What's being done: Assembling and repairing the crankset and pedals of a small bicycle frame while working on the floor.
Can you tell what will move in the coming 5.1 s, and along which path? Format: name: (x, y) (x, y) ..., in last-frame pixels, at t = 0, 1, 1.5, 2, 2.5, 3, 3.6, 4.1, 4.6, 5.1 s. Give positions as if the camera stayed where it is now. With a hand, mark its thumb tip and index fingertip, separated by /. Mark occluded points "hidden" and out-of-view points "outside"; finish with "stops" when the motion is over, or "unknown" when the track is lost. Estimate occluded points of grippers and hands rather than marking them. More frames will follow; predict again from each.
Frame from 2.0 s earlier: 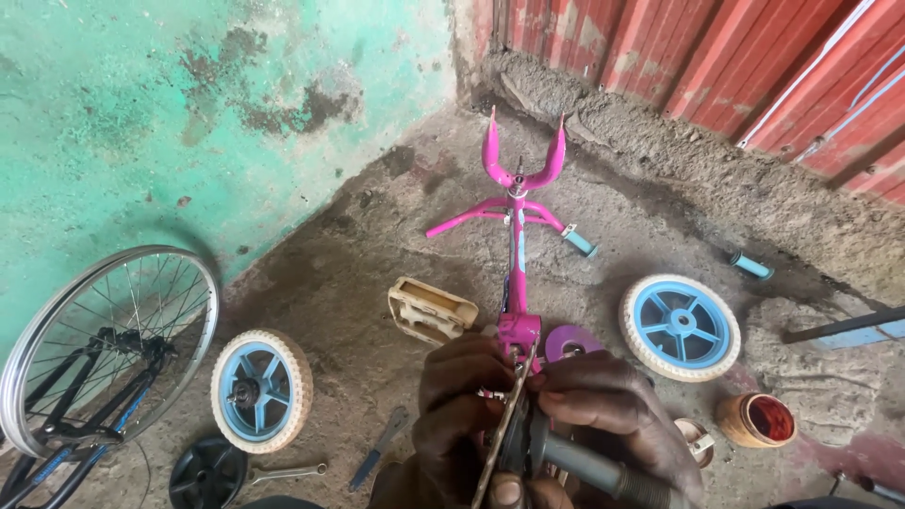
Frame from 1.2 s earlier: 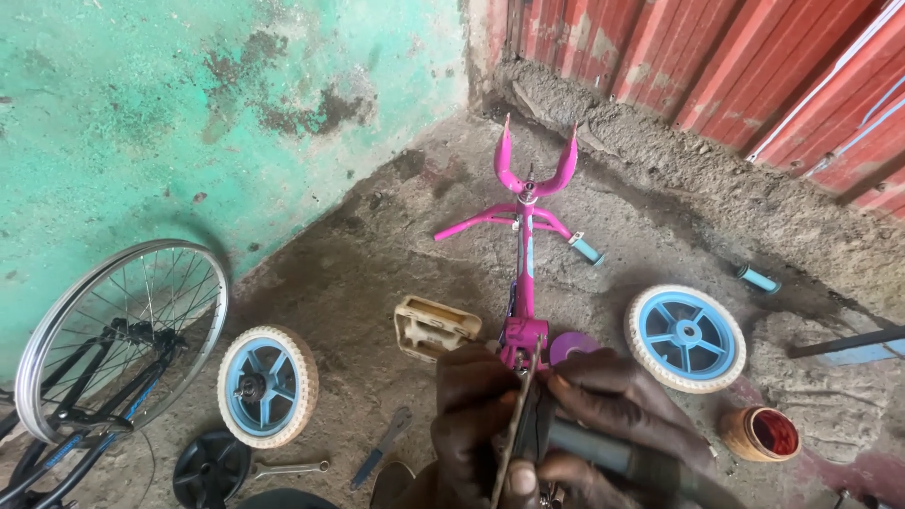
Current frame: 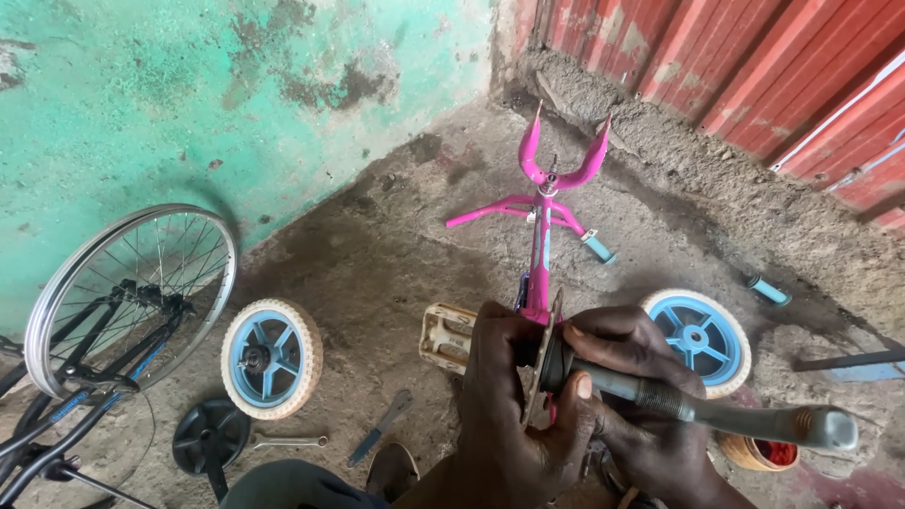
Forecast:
metal crankset with chainring and cream pedal: (549, 363) (561, 386) (554, 327) (559, 344) (558, 344) (553, 348) (558, 350) (569, 356) (581, 360) (496, 296)
left hand: (585, 375)/(553, 332) (594, 407)/(567, 364) (544, 339)/(557, 341) (518, 310)/(553, 325) (540, 325)/(558, 337) (534, 319)/(561, 352) (536, 321)/(560, 348) (553, 375)/(589, 333) (561, 389)/(604, 342) (504, 298)/(508, 296)
right hand: (566, 392)/(564, 336) (570, 422)/(587, 364) (573, 358)/(569, 321) (595, 344)/(571, 327) (615, 362)/(580, 327) (586, 377)/(574, 329) (597, 368)/(583, 337) (607, 374)/(600, 349) (605, 385)/(597, 322) (601, 350)/(588, 285)

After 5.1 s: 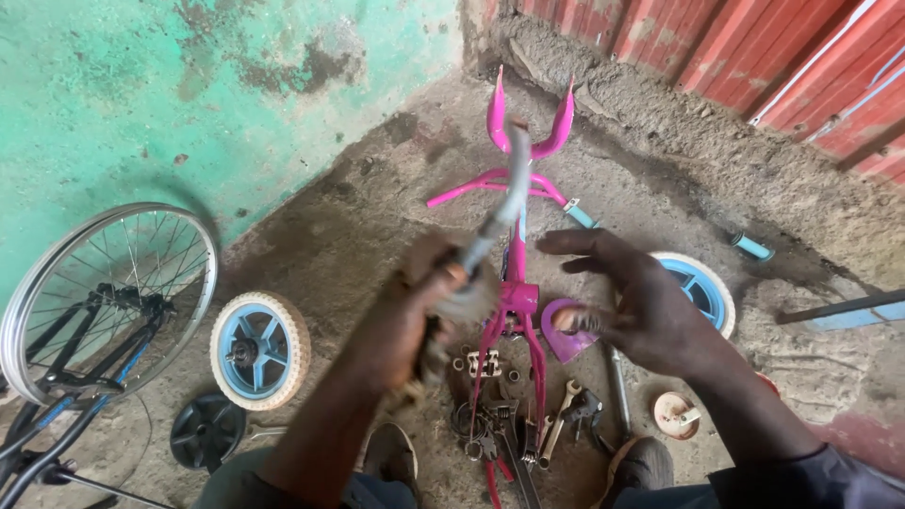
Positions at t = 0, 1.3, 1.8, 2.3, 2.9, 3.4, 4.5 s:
metal crankset with chainring and cream pedal: (455, 277) (404, 260) (426, 261) (437, 264) (452, 278) (475, 301) (480, 301)
left hand: (462, 278)/(468, 277) (415, 267)/(408, 264) (438, 264)/(435, 263) (448, 266)/(446, 261) (461, 278)/(459, 271) (483, 295)/(471, 292) (488, 309)/(483, 290)
right hand: (565, 325)/(549, 259) (585, 354)/(577, 313) (584, 352)/(573, 317) (577, 364)/(566, 329) (573, 362)/(556, 322) (529, 367)/(538, 322) (517, 340)/(515, 346)

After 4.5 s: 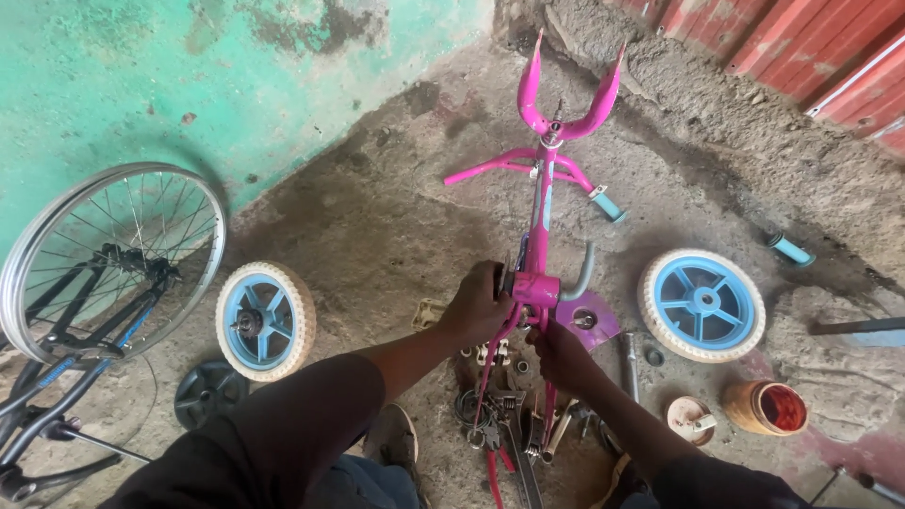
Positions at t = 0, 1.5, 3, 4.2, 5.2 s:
metal crankset with chainring and cream pedal: (501, 287) (510, 278) (487, 259) (486, 270) (489, 259)
left hand: (510, 297)/(505, 275) (513, 291)/(511, 279) (487, 267)/(491, 242) (485, 283)/(488, 253) (478, 280)/(490, 247)
right hand: (537, 330)/(535, 335) (534, 332)/(535, 331) (580, 271)/(583, 253) (572, 268)/(574, 261) (573, 273)/(573, 271)

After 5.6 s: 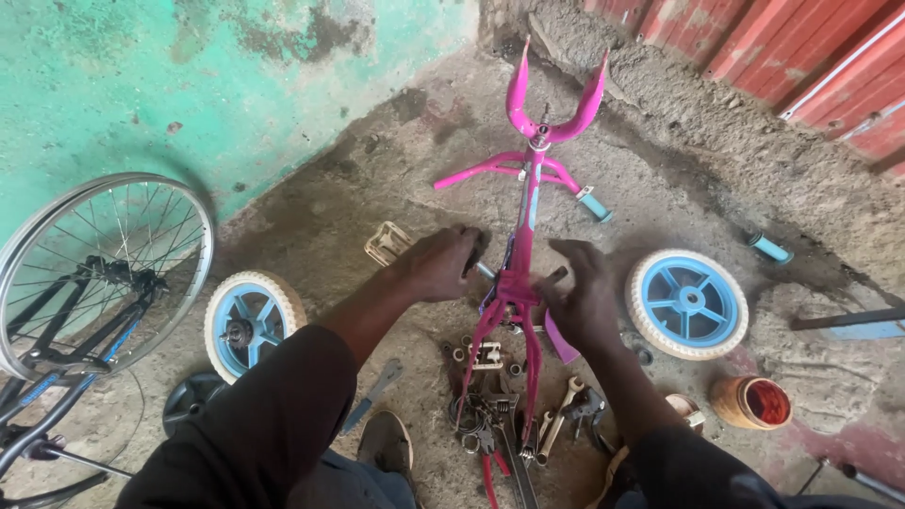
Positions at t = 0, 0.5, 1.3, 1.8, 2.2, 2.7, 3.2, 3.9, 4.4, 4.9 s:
left hand: (472, 271)/(472, 244) (467, 273)/(469, 244) (487, 277)/(485, 223) (496, 302)/(476, 290) (481, 282)/(479, 285) (492, 275)/(490, 265) (483, 263)/(486, 282) (498, 272)/(498, 283) (486, 273)/(491, 288) (428, 252)/(427, 265)
right hand: (531, 277)/(548, 249) (491, 303)/(495, 273) (489, 300)/(493, 271) (498, 238)/(502, 231) (547, 270)/(546, 277) (549, 281)/(551, 284) (550, 267)/(549, 276) (563, 276)/(540, 290) (551, 270)/(547, 284) (551, 282)/(548, 282)

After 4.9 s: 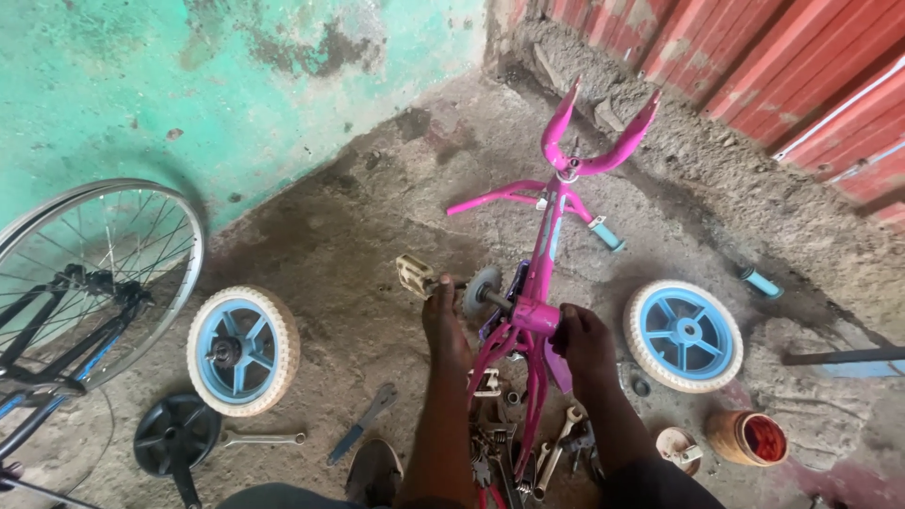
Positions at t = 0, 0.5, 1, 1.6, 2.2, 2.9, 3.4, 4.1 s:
left hand: (447, 277)/(441, 289) (475, 279)/(460, 275) (465, 281)/(463, 286) (467, 289)/(463, 296) (510, 292)/(498, 304) (490, 337)/(488, 335) (511, 314)/(519, 328) (507, 308)/(510, 312)
right hand: (569, 311)/(563, 311) (570, 310)/(558, 318) (567, 309)/(555, 324) (571, 323)/(548, 333) (576, 348)/(550, 362) (561, 321)/(544, 335) (562, 310)/(561, 296) (511, 316)/(509, 293)

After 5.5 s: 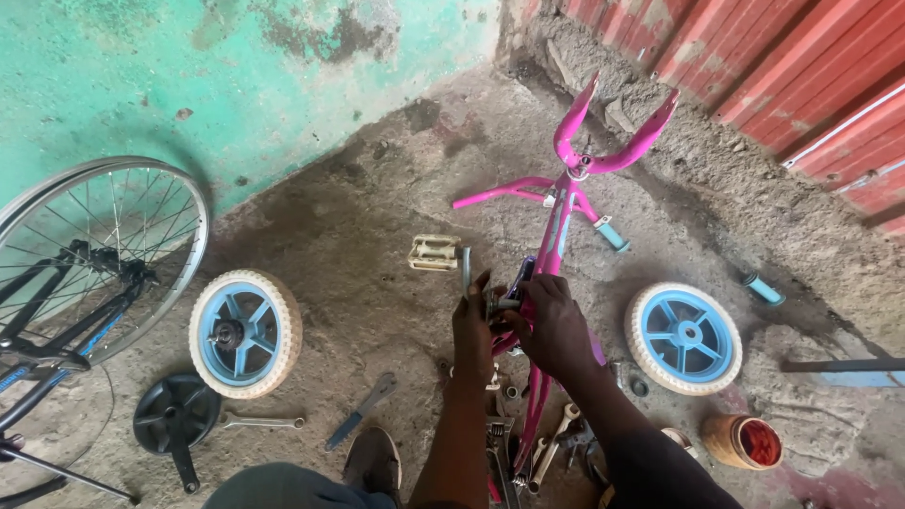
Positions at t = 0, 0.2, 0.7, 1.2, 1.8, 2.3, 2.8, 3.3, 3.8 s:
right hand: (509, 320)/(519, 291) (505, 318)/(519, 292) (502, 313)/(520, 294) (509, 301)/(508, 304) (511, 298)/(517, 306) (523, 329)/(517, 298) (518, 323)/(519, 296) stops

